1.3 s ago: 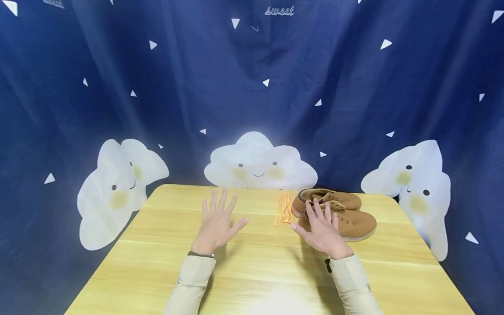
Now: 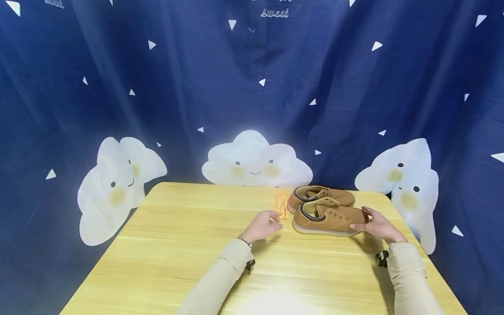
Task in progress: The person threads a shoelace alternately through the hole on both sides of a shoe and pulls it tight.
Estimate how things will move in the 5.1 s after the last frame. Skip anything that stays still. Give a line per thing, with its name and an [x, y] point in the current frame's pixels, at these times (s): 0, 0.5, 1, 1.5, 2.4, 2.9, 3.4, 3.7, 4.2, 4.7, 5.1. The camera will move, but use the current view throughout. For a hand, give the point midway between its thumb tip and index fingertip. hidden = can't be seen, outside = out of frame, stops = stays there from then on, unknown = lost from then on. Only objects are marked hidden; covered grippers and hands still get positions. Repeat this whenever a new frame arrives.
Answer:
brown leather shoe: [329, 220] [330, 220] [325, 225] [302, 240] [267, 257] stops
orange shoelace: [283, 203] [283, 203] [283, 203] [283, 203] [283, 203] [283, 203] [283, 203] [281, 207] [275, 209] [279, 186] [285, 173]
left hand: [281, 222] [299, 224] [294, 230] [267, 244] [227, 259] [228, 262] [228, 262] [228, 262] [228, 262] [228, 258] [227, 251]
right hand: [357, 218] [361, 221] [355, 229] [332, 242] [299, 260] [299, 246] [286, 217] [282, 219] [282, 193] [286, 160] [287, 140]

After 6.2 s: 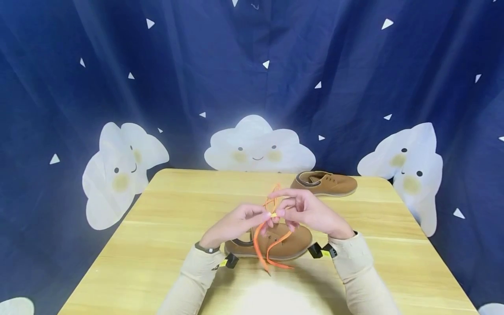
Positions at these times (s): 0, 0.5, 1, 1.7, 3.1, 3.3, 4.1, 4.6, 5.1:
orange shoelace: [272, 217] [279, 224] [294, 228] [289, 257] [284, 277] stops
left hand: [269, 223] [261, 227] [249, 226] [261, 236] [260, 243] [265, 247] [269, 230] [270, 233] [273, 238]
right hand: [272, 207] [282, 217] [298, 227] [269, 238] [276, 256] [269, 253] [280, 257] [279, 255] [278, 252]

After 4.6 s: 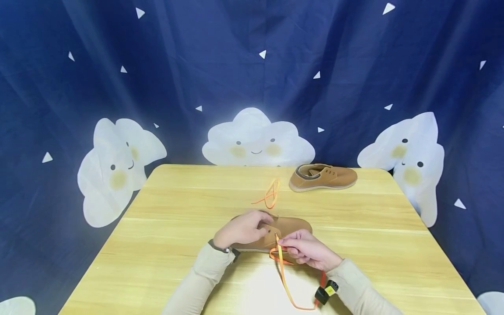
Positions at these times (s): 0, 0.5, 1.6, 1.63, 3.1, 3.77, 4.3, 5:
orange shoelace: [283, 274] [281, 271] [283, 271] [283, 271] [278, 252] stops
left hand: [270, 227] [273, 232] [274, 227] [274, 226] [276, 209] [268, 212] stops
right hand: [279, 249] [278, 246] [295, 222] [295, 222] [284, 217] [280, 211] [277, 223] [273, 222]

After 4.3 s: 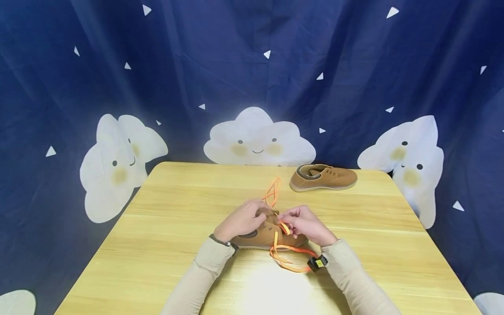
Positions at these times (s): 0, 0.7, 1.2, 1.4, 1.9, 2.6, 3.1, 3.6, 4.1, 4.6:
orange shoelace: [280, 249] [279, 248] [279, 248] [279, 248] [279, 249] [278, 248] [278, 247] [279, 245] [279, 240] [278, 233]
left hand: [268, 214] [268, 212] [272, 214] [273, 214] [276, 212] [276, 205] [274, 208] [266, 223] stops
right hand: [278, 222] [274, 221] [273, 219] [273, 219] [274, 219] [277, 218] [273, 206] [275, 195] [278, 180] [284, 166]

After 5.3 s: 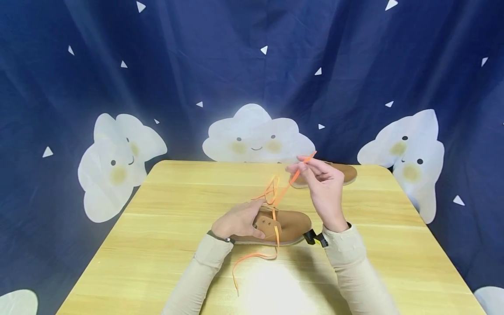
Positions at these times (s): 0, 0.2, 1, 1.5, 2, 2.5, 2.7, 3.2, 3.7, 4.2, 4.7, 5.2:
orange shoelace: [276, 227] [277, 226] [277, 226] [277, 227] [277, 227] [276, 228] [277, 228] [277, 231] [277, 233] [278, 238] [278, 240] [278, 233]
right hand: [296, 162] [306, 168] [311, 171] [297, 181] [294, 194] [292, 209] [290, 213] [282, 223] [277, 226] [275, 228] [274, 230] [281, 216]

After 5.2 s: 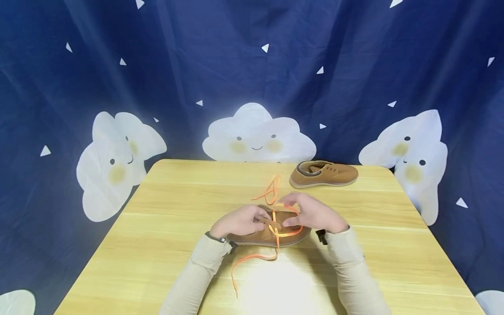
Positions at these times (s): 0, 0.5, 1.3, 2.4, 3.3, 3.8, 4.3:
left hand: [266, 225] [267, 225] [268, 212] [259, 191] [248, 181] [241, 177] [232, 173]
right hand: [281, 217] [298, 229] stops

